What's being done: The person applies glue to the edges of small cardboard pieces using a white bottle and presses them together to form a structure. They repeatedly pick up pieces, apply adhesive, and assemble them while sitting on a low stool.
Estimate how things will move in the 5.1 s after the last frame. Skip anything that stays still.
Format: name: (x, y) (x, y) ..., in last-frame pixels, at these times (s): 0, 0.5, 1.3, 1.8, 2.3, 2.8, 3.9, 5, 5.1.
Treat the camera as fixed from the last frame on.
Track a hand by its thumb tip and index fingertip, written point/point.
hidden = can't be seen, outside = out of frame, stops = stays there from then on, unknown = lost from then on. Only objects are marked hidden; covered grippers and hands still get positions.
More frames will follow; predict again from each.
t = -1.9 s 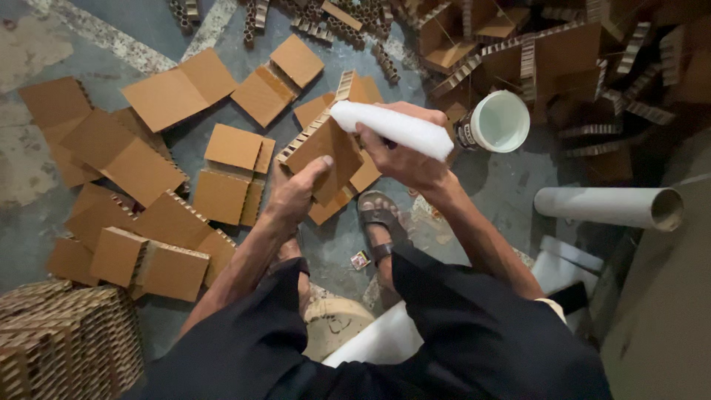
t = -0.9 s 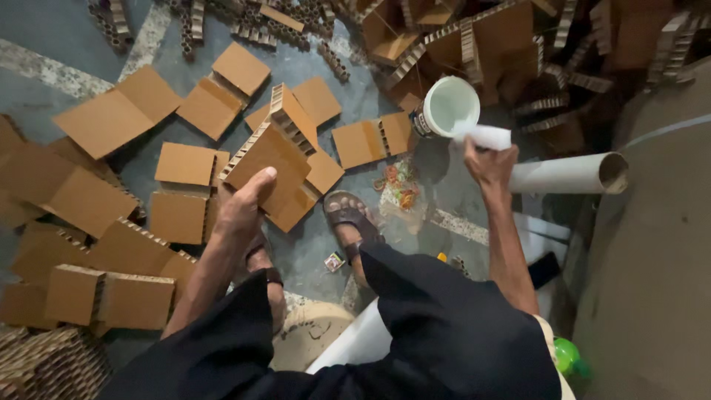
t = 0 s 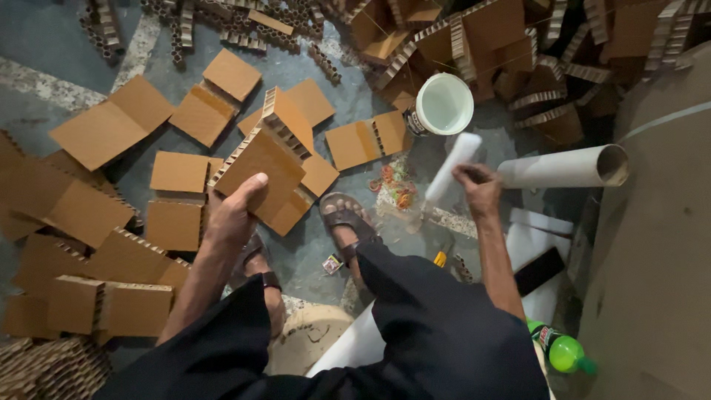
folded honeycomb cardboard piece: (264, 158) (271, 154) (285, 151) (293, 151) (288, 153) (299, 145) (314, 157) stops
left hand: (260, 178)/(261, 167) (271, 176)/(274, 169) (283, 156)/(283, 113) (286, 159)/(281, 122) (292, 159)/(285, 121) (303, 156)/(285, 129) (330, 184)/(297, 150) (378, 199)/(378, 179) (370, 191)/(372, 186)
right hand: (458, 170)/(458, 165) (452, 167)/(454, 164) (354, 173)/(356, 156) (332, 157)/(332, 138) (328, 167)/(335, 149) (325, 159)/(332, 145) (380, 183)/(379, 167) (385, 187)/(383, 181) (377, 189)/(376, 184)

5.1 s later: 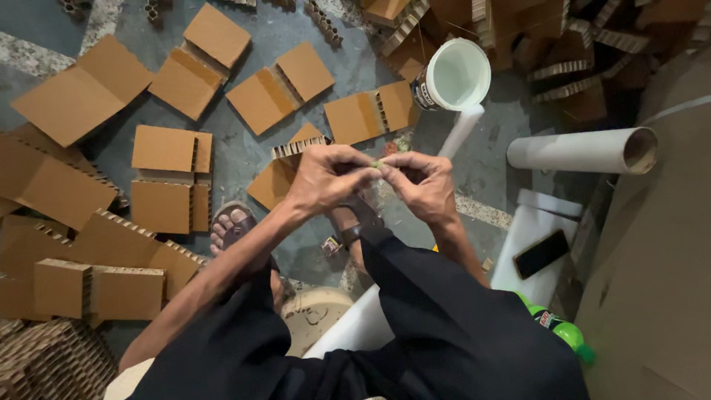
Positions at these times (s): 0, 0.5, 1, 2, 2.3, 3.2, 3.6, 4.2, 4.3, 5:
folded honeycomb cardboard piece: (300, 150) (300, 150) (318, 146) (308, 154) (307, 150) (297, 148) (279, 162) (328, 97) hidden hidden
folded honeycomb cardboard piece: (273, 181) (273, 181) (273, 181) (273, 181) (273, 181) (273, 181) (273, 181) (273, 181) (273, 181) (241, 177)
yellow-green rubber band: (378, 166) (339, 161) (319, 148) (312, 147) (314, 148) (320, 149) (311, 150) hidden hidden hidden
left hand: (374, 173)/(376, 168) (281, 153)/(291, 151) (275, 158)/(280, 123) (282, 149)/(285, 121) (286, 148)/(285, 128) (307, 143)/(285, 112) (298, 161)/(264, 126) (279, 196)/(257, 175) (281, 196)/(259, 176) (268, 170)/(267, 155)
right hand: (382, 170)/(381, 165) (398, 174)/(390, 153) (369, 165)/(353, 128) (341, 173)/(344, 136) (340, 163)/(347, 139) (337, 145)/(347, 142) (335, 161)/(336, 157) (364, 95)/(362, 84) (347, 130)/(341, 106) (313, 167)/(308, 151)

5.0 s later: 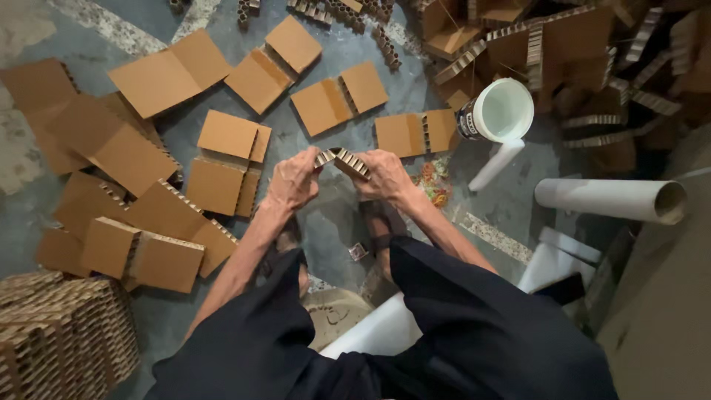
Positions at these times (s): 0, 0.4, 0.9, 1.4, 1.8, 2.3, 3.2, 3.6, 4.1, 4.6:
pale yellow rubber band: hidden hidden hidden hidden hidden hidden hidden (360, 172) (336, 168) (325, 176)
left hand: (313, 171)/(316, 156) (314, 168)/(312, 156) (331, 171)/(324, 146) (343, 177)/(324, 156) (340, 177)/(325, 156) (342, 177)/(323, 156) (343, 176)/(326, 156) (337, 174)/(325, 143) (296, 169)/(315, 151) (294, 188)/(309, 148)
right hand: (355, 175)/(353, 159) (345, 195)/(346, 177) (340, 199)/(340, 175) (350, 168)/(333, 155) (388, 159)/(388, 149) (415, 179)/(414, 177) (408, 168)/(408, 160) (366, 175)/(363, 162) (379, 178)/(370, 175) (352, 206)/(351, 147)

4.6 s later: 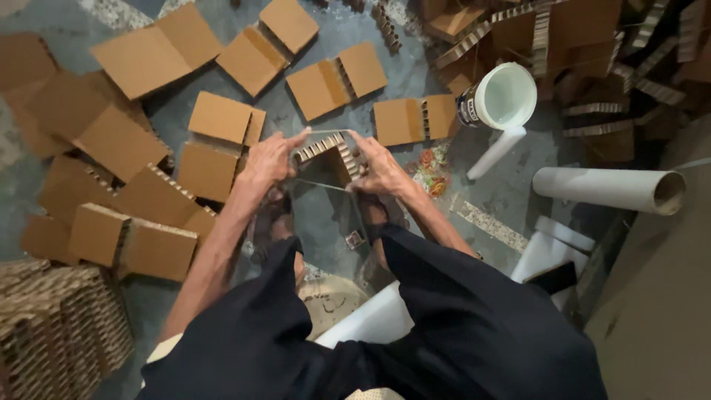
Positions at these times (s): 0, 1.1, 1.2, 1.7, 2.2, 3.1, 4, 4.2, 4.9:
folded honeycomb cardboard piece: (331, 153) (347, 144) (347, 139) (336, 128) (347, 148) hidden hidden hidden hidden
folded honeycomb cardboard piece: (416, 120) (416, 120) (416, 120) (416, 120) (416, 120) (417, 116) (367, 148) (345, 140) (329, 150)
pale yellow rubber band: (323, 159) (347, 151) (347, 146) (336, 149) (344, 161) hidden hidden hidden hidden
left hand: (291, 171)/(307, 129) (333, 154)/(316, 141) (331, 151)/(316, 136) (319, 140)/(300, 129) (331, 157)/(313, 146) (332, 196)/(321, 166) (328, 167)/(335, 135) (318, 152)/(316, 139) (335, 152)/(310, 139)
right hand: (350, 190)/(351, 129) (353, 151)/(368, 122) (355, 149)/(383, 108) (360, 156)/(375, 152) (351, 161)/(355, 154) (441, 114)/(436, 86) (394, 160)/(395, 139) (360, 158)/(357, 130) (343, 156)/(333, 137)

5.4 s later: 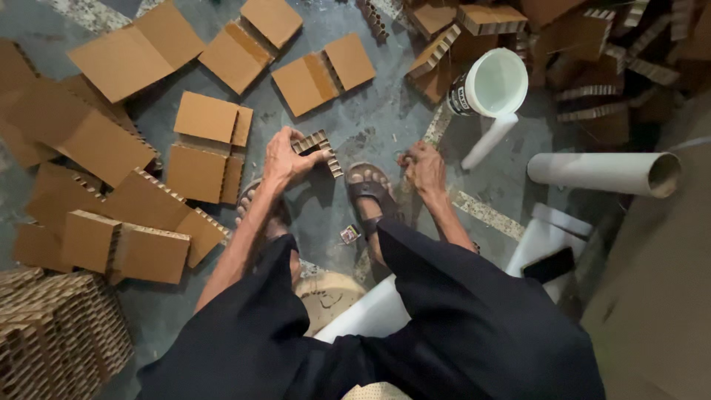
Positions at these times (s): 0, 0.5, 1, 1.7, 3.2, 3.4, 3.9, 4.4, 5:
folded honeycomb cardboard piece: (319, 149) (318, 151) (316, 153) (316, 153) (325, 155) (345, 155) hidden hidden hidden
folded honeycomb cardboard piece: (323, 74) (323, 74) (323, 74) (323, 74) (323, 74) (323, 74) (323, 74) (318, 86) (324, 118)
yellow-green rubber band: hidden hidden (351, 150) (320, 153) (327, 172) (345, 155) hidden hidden hidden
left hand: (326, 157)/(298, 141) (324, 155)/(298, 139) (321, 150)/(283, 109) (279, 151)/(294, 135) (320, 168)/(310, 155) (323, 171)/(311, 145) (294, 114)/(275, 78) (306, 114)/(281, 81) (300, 129)/(303, 109)
right hand: (408, 155)/(406, 154) (410, 155)/(412, 155) (354, 145)/(353, 136) (353, 157)/(339, 152) (333, 164)/(338, 161) (362, 153)/(368, 153) (370, 68)/(376, 39) (353, 91)/(362, 65) (333, 142)/(331, 116)

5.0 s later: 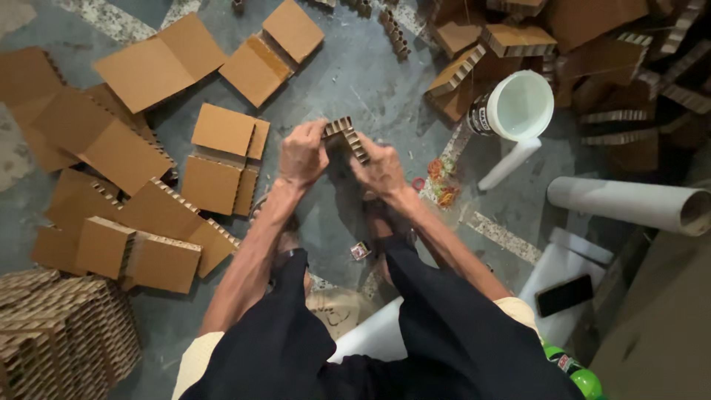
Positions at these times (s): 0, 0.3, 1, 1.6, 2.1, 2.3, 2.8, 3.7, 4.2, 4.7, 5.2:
folded honeycomb cardboard piece: (345, 134) (340, 143) (342, 140) (343, 140) (344, 140) (341, 139) (332, 138) (332, 138) (341, 144) (342, 139) (352, 157)
green rubber band: hidden hidden hidden hidden (407, 158) (377, 162) (362, 164) (329, 151) (334, 163) (336, 166) (358, 165)
left hand: (319, 142)/(324, 122) (330, 141)/(325, 118) (345, 144)/(330, 124) (346, 146)/(331, 126) (347, 145)/(330, 117) (344, 143)/(323, 108) (357, 165)/(353, 156) (283, 154)/(294, 115) (311, 151)/(315, 126) (317, 143)/(308, 127) (342, 164)/(335, 137)
right hand: (353, 157)/(353, 131) (345, 160)/(349, 132) (417, 144)/(415, 137) (414, 175)/(417, 172) (411, 162)/(410, 164) (386, 163)/(388, 164) (373, 164)/(373, 157) (366, 187)/(375, 131) (360, 185)/(361, 127) (357, 176)/(361, 150) (363, 167)/(368, 162)

